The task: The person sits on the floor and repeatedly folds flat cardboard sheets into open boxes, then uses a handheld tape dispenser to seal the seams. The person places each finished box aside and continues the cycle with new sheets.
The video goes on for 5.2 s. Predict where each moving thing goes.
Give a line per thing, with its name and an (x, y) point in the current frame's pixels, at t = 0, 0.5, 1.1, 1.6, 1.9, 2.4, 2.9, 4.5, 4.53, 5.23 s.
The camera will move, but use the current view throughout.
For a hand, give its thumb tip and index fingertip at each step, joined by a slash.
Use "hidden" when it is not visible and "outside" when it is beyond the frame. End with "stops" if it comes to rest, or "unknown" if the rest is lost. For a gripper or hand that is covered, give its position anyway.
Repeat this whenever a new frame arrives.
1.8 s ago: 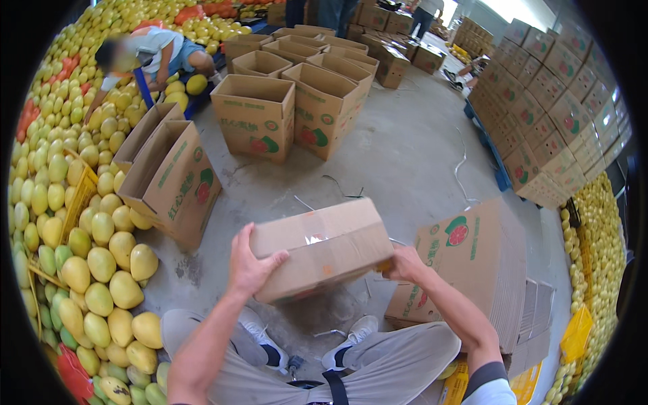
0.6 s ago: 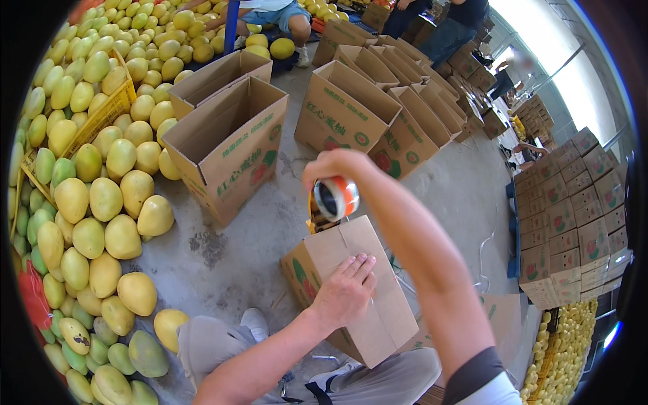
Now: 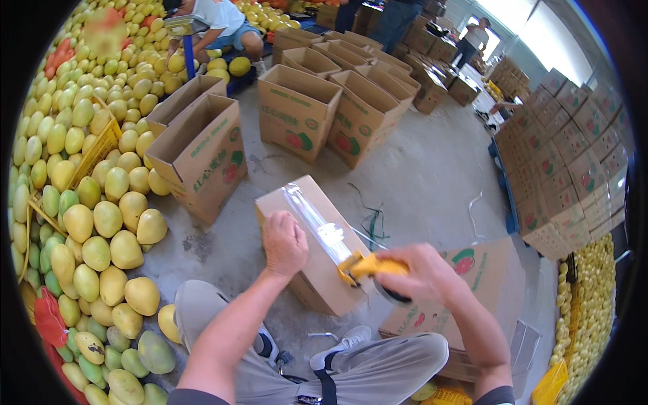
yellow handheld tape dispenser: (375, 271) (367, 321) (362, 314) (358, 310) (366, 311) (375, 304) (376, 306) hidden hidden (363, 320)
printed cardboard box: (312, 243) (304, 243) (308, 239) (315, 243) (322, 179) (331, 213) (255, 198) (225, 172) stops
printed cardboard box: (454, 289) (454, 289) (454, 289) (454, 289) (454, 289) (454, 289) (454, 289) (425, 267) (420, 266) (339, 241)
left hand: (296, 227)/(294, 225) (307, 226)/(303, 205) (363, 305)/(365, 275) (297, 192)/(274, 186) (220, 181)/(216, 184) (315, 239)/(301, 219) (237, 211)/(227, 206) (449, 263)/(454, 266) (445, 257)/(450, 260) (357, 264)/(342, 245)
right hand: (382, 277)/(379, 262) (370, 337)/(375, 324) (332, 306)/(336, 292) (350, 299)/(360, 292) (364, 309)/(373, 304) (376, 307)/(383, 286) (376, 309)/(385, 293) (323, 338)/(318, 325) (323, 339)/(318, 327) (366, 277)/(359, 300)

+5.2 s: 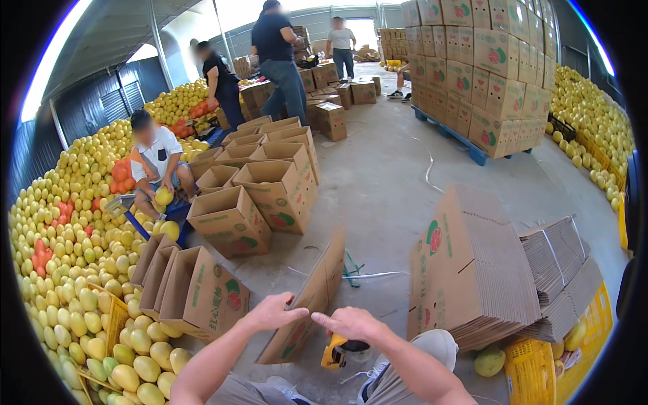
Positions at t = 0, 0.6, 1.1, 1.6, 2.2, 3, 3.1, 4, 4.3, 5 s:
yellow handheld tape dispenser: (342, 350) (330, 331) (379, 311) (369, 324) (374, 318) (364, 248) (318, 281) (307, 271) (341, 246) (321, 262)
printed cardboard box: (307, 299) (308, 306) (313, 299) (310, 310) (305, 304) (287, 309) (286, 313) (292, 321) (300, 313) (298, 325)
left hand: (306, 311)/(293, 302) (314, 295)/(309, 298) (262, 305)/(260, 305) (311, 351)/(298, 350) (316, 347)/(310, 344) (288, 348)/(264, 352) (288, 347)/(263, 352) (258, 309)/(251, 302) (262, 305)/(256, 299) (282, 331)/(258, 328)
right hand: (311, 317)/(334, 335) (310, 290)/(322, 317) (359, 282)/(364, 298) (354, 288)/(357, 311) (356, 293)/(369, 305) (381, 278)/(368, 261) (340, 299)/(329, 287) (320, 281)/(324, 276) (347, 271)/(351, 265) (328, 283)/(333, 272)

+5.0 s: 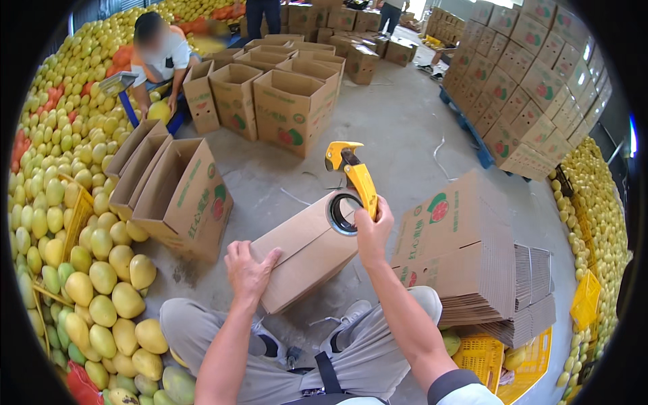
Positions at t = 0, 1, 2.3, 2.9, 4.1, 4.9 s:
yellow handheld tape dispenser: (350, 188) (308, 212) (349, 310) (373, 262) (293, 170) (369, 313)
printed cardboard box: (304, 251) (296, 248) (301, 244) (299, 230) (306, 239) (328, 241)
left hand: (279, 253)/(250, 245) (311, 296)/(302, 256) (307, 294)/(295, 263) (264, 234)/(245, 219) (307, 223)/(305, 217) (295, 218)/(297, 207)
right hand: (352, 212)/(357, 203) (312, 221)/(318, 196) (351, 317)/(356, 304) (368, 267)/(373, 261) (283, 156)/(295, 156) (369, 328)/(374, 313)

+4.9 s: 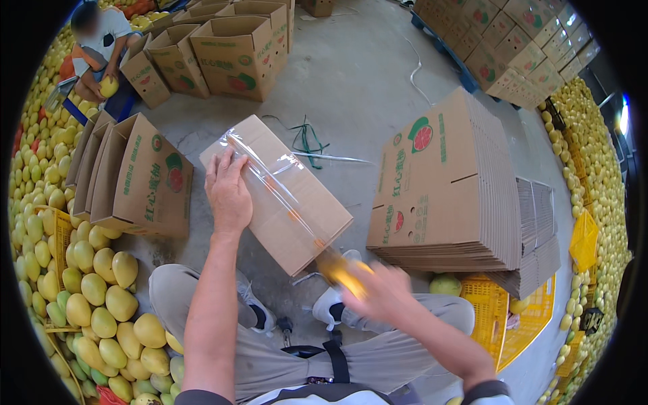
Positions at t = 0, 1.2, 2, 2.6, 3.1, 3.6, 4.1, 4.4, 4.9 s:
yellow handheld tape dispenser: (344, 273) (354, 103) hidden hidden hidden (321, 238) (311, 222) (321, 209) (353, 197)
printed cardboard box: (276, 194) hidden outside outside outside outside hidden hidden hidden
printed cardboard box: (423, 174) (423, 174) (423, 174) (424, 172) (351, 145) (270, 193) (292, 189) (294, 185) (287, 181)
right hand: (346, 294)/(351, 273) (336, 120)/(363, 92) (271, 267)/(273, 260) (282, 281)/(280, 268) (291, 283)/(286, 272) (301, 181)/(313, 215) (294, 163)/(305, 197) (318, 166)/(326, 182) (342, 144)/(352, 164)

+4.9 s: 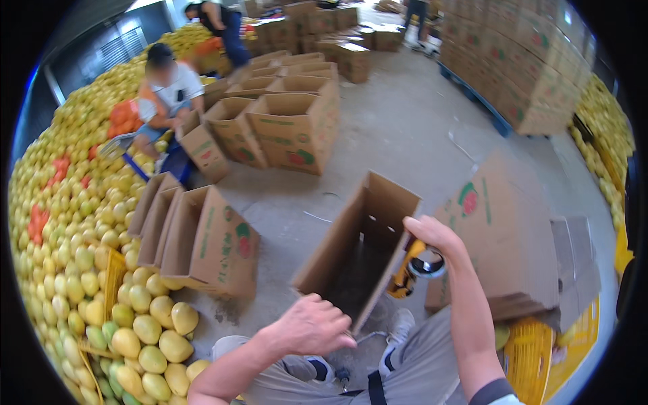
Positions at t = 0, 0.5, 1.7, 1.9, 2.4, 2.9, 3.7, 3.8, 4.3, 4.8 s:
yellow handheld tape dispenser: (415, 266) (411, 266) (494, 194) (408, 218) (347, 264) (343, 170) (393, 176) (351, 195) (351, 213) (362, 217)
printed cardboard box: (356, 253) (351, 245) (350, 266) (343, 266) (344, 266) (344, 257) (348, 258) (327, 263) (330, 269) (340, 273)
left hand: (348, 332)/(330, 321) (368, 286)/(353, 286) (340, 315)/(306, 314) (337, 312)/(300, 310) (330, 299)/(307, 288) (318, 259)/(290, 237) (304, 264)/(293, 264) (294, 264)/(282, 256) (301, 277)/(286, 267) (325, 283)/(308, 272)
right hand: (405, 222)/(413, 237) (401, 220)/(400, 242) (496, 237)/(490, 210) (431, 245)/(416, 229) (375, 266)/(364, 251) (356, 181)/(357, 186) (376, 203)/(390, 195) (354, 213)/(368, 208) (363, 228)/(376, 215) (375, 240)/(384, 221)

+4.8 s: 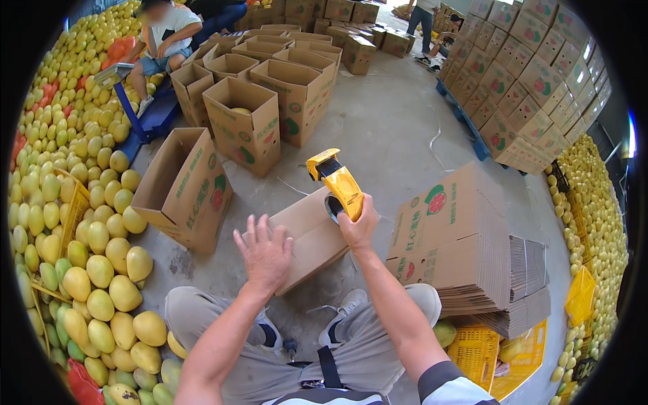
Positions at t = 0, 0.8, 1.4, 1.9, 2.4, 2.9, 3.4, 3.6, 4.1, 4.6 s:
yellow handheld tape dispenser: (337, 186) (300, 187) (332, 204) (338, 281) (360, 269) (332, 178) (262, 162) (272, 138) (375, 192) (395, 254)
printed cardboard box: (304, 238) (305, 239) (299, 228) (309, 223) (298, 222) (301, 205) (299, 205) (297, 204) (306, 202) (310, 204)
left hand: (290, 242)/(277, 228) (320, 277)/(309, 246) (314, 270)/(302, 240) (301, 257)/(294, 238) (262, 209)/(259, 195) (313, 195)/(308, 181) (309, 193)/(308, 184) (305, 192)/(304, 185) (287, 194)/(285, 193) (288, 192)/(283, 178)
right hand: (344, 210)/(356, 194) (283, 172)/(298, 171) (331, 197)/(341, 187) (331, 272)/(343, 266) (366, 275)/(365, 260) (346, 174)/(344, 154) (240, 160)/(255, 155) (253, 131)/(266, 130) (386, 193)/(380, 183) (398, 265)/(395, 250)

